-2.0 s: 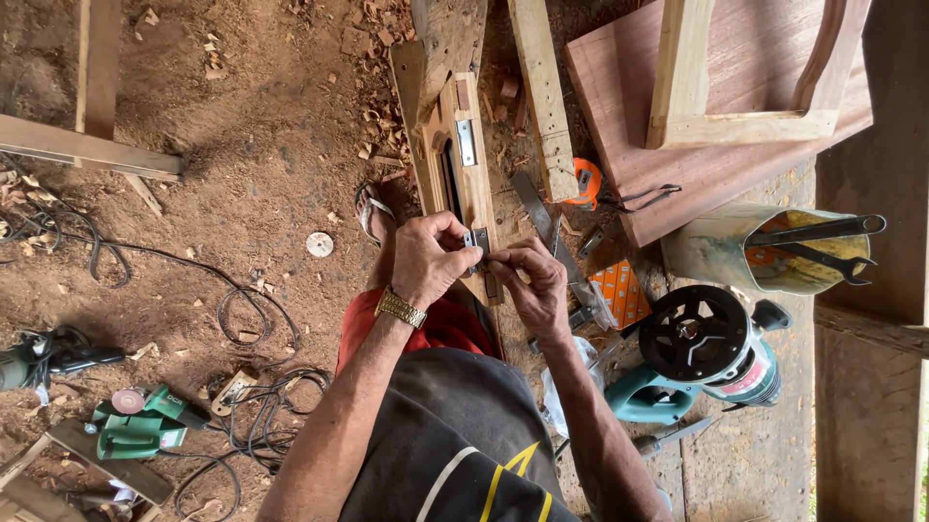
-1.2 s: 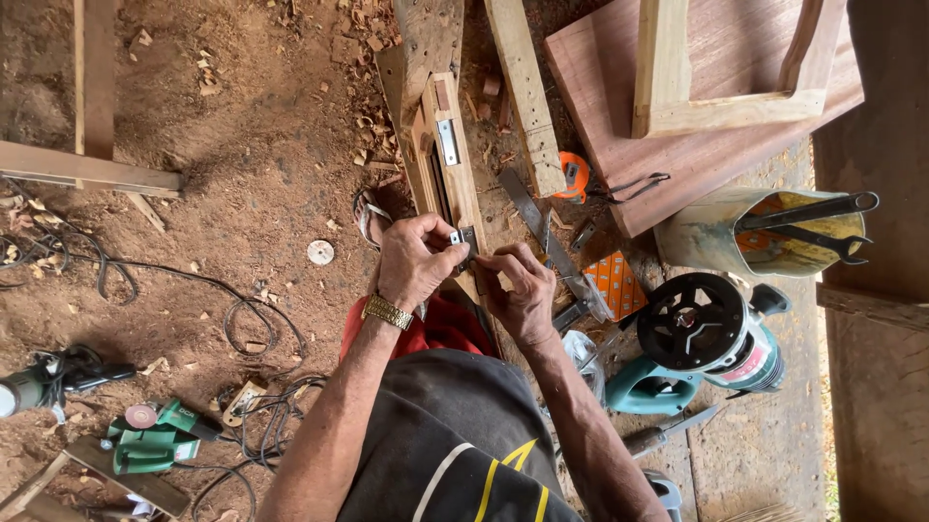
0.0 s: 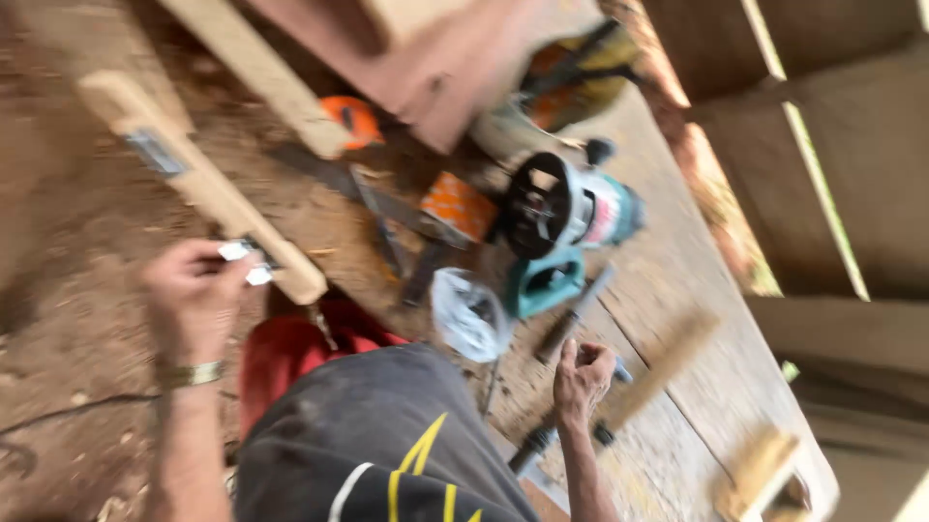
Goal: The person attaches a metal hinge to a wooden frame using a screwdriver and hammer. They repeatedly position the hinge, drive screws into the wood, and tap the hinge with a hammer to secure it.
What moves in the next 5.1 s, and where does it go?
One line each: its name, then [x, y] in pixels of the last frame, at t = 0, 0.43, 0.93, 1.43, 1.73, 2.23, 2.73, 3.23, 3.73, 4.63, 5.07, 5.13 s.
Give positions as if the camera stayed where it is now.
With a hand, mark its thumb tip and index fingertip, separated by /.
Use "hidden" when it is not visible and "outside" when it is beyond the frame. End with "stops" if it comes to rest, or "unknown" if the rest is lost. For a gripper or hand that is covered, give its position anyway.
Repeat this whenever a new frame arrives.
small metal hinge: [250, 260] [261, 260] [265, 247] [267, 247] [267, 250] stops
claw hammer with black handle: [549, 429] [580, 420] [506, 351] [171, 317] [123, 326] [160, 297] [254, 303] [297, 306] [301, 290] [305, 295] [397, 281] [459, 301]
right hand: [572, 341]/[585, 348] [585, 389]/[600, 401] [527, 371]/[524, 348] [348, 304]/[317, 257] [348, 310]/[316, 276] [345, 305]/[312, 272] [379, 322]/[361, 294] [377, 326]/[357, 289] [369, 323]/[353, 284] [362, 328]/[332, 282] [424, 329]/[417, 275] [469, 339]/[475, 292]

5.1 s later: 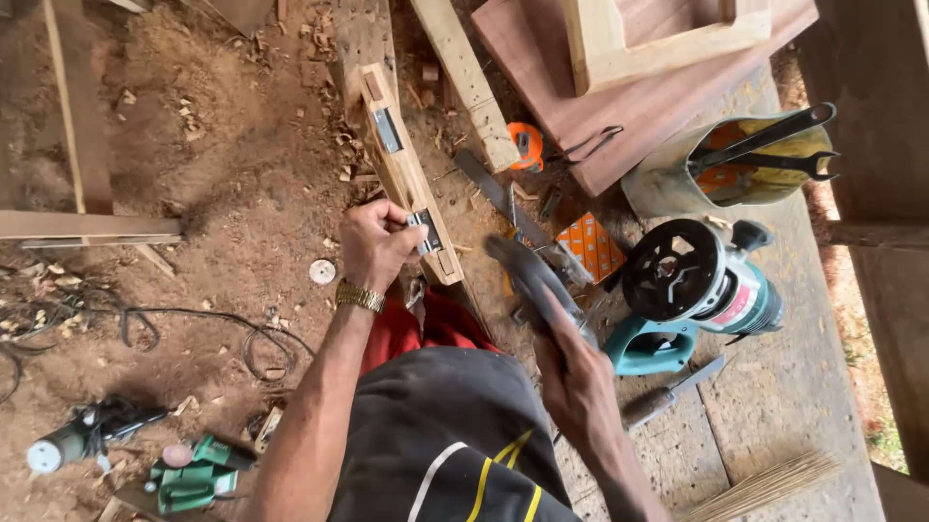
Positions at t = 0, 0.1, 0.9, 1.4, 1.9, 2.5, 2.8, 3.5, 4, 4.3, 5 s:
claw hammer with black handle: [540, 293] [582, 332] [636, 472] stops
yellow and black screwdriver: [515, 225] [515, 225] [515, 225] [518, 237] [453, 264] [421, 239] [415, 225] [390, 195] [408, 208] [400, 204] [404, 212]
right hand: [540, 346]/[552, 295] [574, 372]/[594, 331] [625, 378]/[642, 381] [510, 263]/[533, 251] [476, 303]/[474, 262] [453, 285]/[450, 251] [457, 279]/[448, 247] [451, 262]/[425, 230] [444, 261]/[460, 241] [475, 275]/[442, 238] [476, 273]/[454, 234]

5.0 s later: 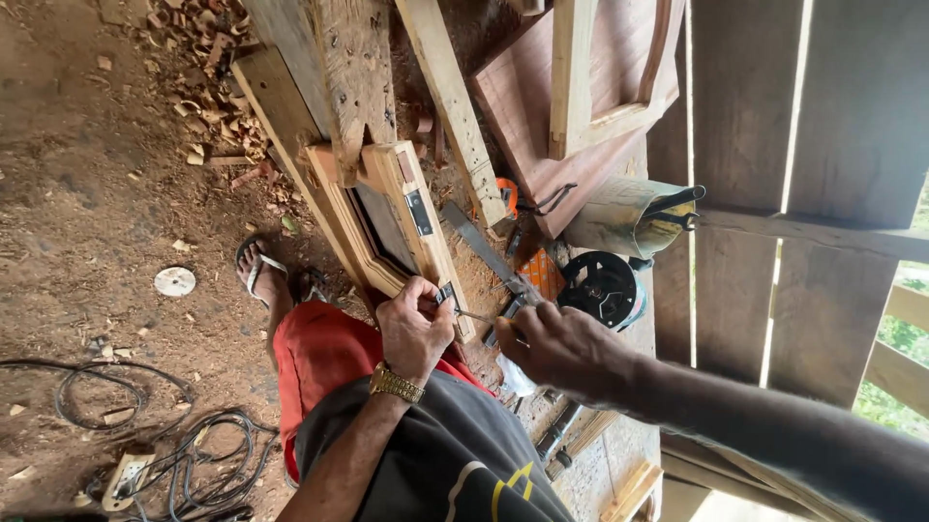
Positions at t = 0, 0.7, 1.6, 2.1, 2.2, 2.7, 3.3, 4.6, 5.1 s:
right hand: [532, 352]/[508, 318] [526, 352]/[498, 319] [528, 360]/[494, 318] [524, 347]/[507, 323] [516, 342]/[502, 318] [523, 352]/[515, 322] [505, 360]/[498, 325] [509, 334]/[511, 323] [524, 356]/[502, 327]

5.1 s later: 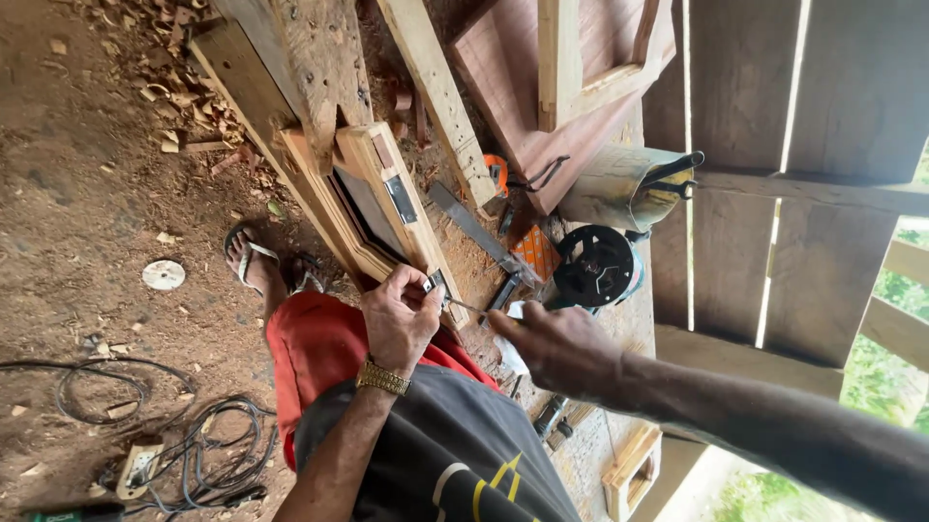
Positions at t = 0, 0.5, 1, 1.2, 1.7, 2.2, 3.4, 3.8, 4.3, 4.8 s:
small metal hinge: [436, 286] [438, 286] [437, 287] [438, 285] [440, 288] [440, 286] [457, 299] [457, 299] [446, 297] [447, 299]
yellow and black screwdriver: [489, 316] [494, 315] [498, 313] [498, 310] [497, 321] [504, 324] [474, 293] [474, 302] [488, 327] [519, 334]
left hand: [440, 285]/[429, 289] [441, 285]/[431, 288] [441, 284]/[428, 285] [440, 287]/[426, 286] [443, 286]/[430, 287] [441, 285]/[431, 287] [393, 328]/[385, 325] [438, 316]/[422, 303] [442, 294]/[425, 291] [453, 287]/[422, 289]
right hand: [518, 343]/[494, 315] [513, 339]/[487, 309] [503, 318]/[503, 316] [508, 332]/[500, 307] [504, 322]/[500, 314] [506, 330]/[499, 320] [455, 316]/[465, 307] [459, 319]/[467, 305] [482, 347]/[480, 312] [524, 349]/[520, 317]

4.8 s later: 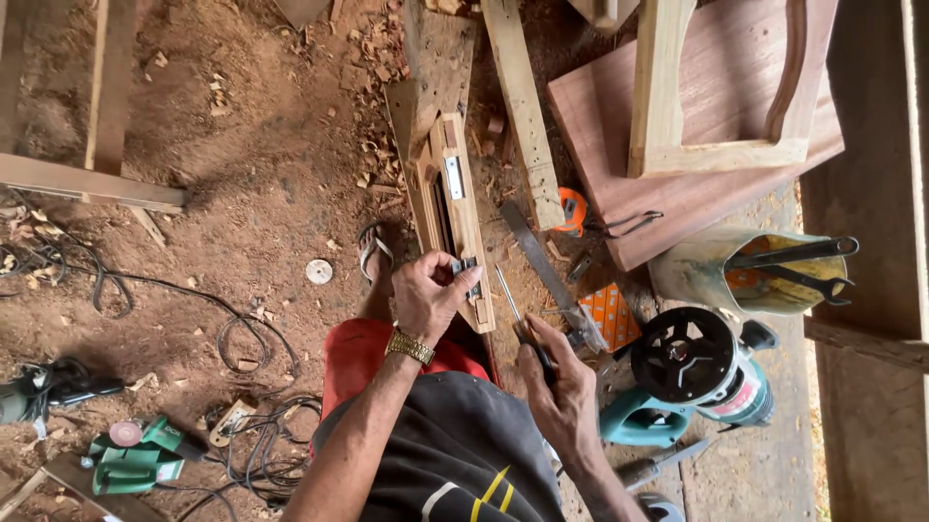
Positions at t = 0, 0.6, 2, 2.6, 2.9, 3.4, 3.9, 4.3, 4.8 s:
small metal hinge: [467, 276] [467, 274] [459, 269] [462, 269] [457, 262] [465, 266] [457, 257] [460, 266] [465, 269]
yellow and black screwdriver: [525, 334] [515, 319] [489, 263] [497, 272] [495, 266] [511, 268] [491, 257] [475, 247] [458, 230]
right hand: [525, 351]/[532, 315] [519, 342]/[520, 309] [539, 289]/[495, 272] [502, 289]/[510, 257] [521, 300]/[489, 259] [523, 327]/[512, 291] [495, 270]/[497, 260] [484, 285]/[470, 249] [457, 256]/[457, 220]

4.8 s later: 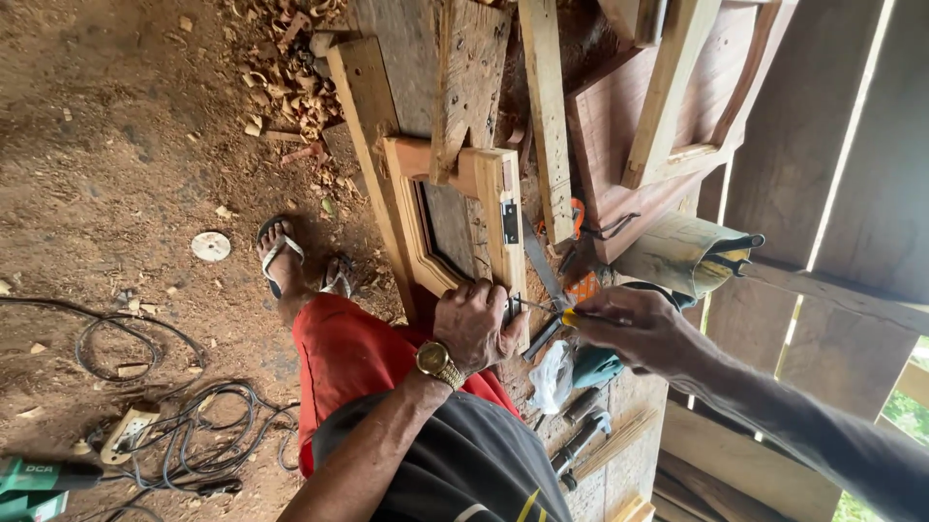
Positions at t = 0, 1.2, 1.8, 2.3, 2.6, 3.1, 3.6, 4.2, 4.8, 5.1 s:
right hand: [573, 342]/[566, 305] [587, 347]/[573, 316] [575, 343]/[564, 312] [585, 358]/[558, 329] [577, 325]/[572, 313] [578, 347]/[561, 317] [583, 348]/[560, 316] [579, 330]/[575, 316] [575, 326]/[573, 317] [586, 348]/[580, 318]

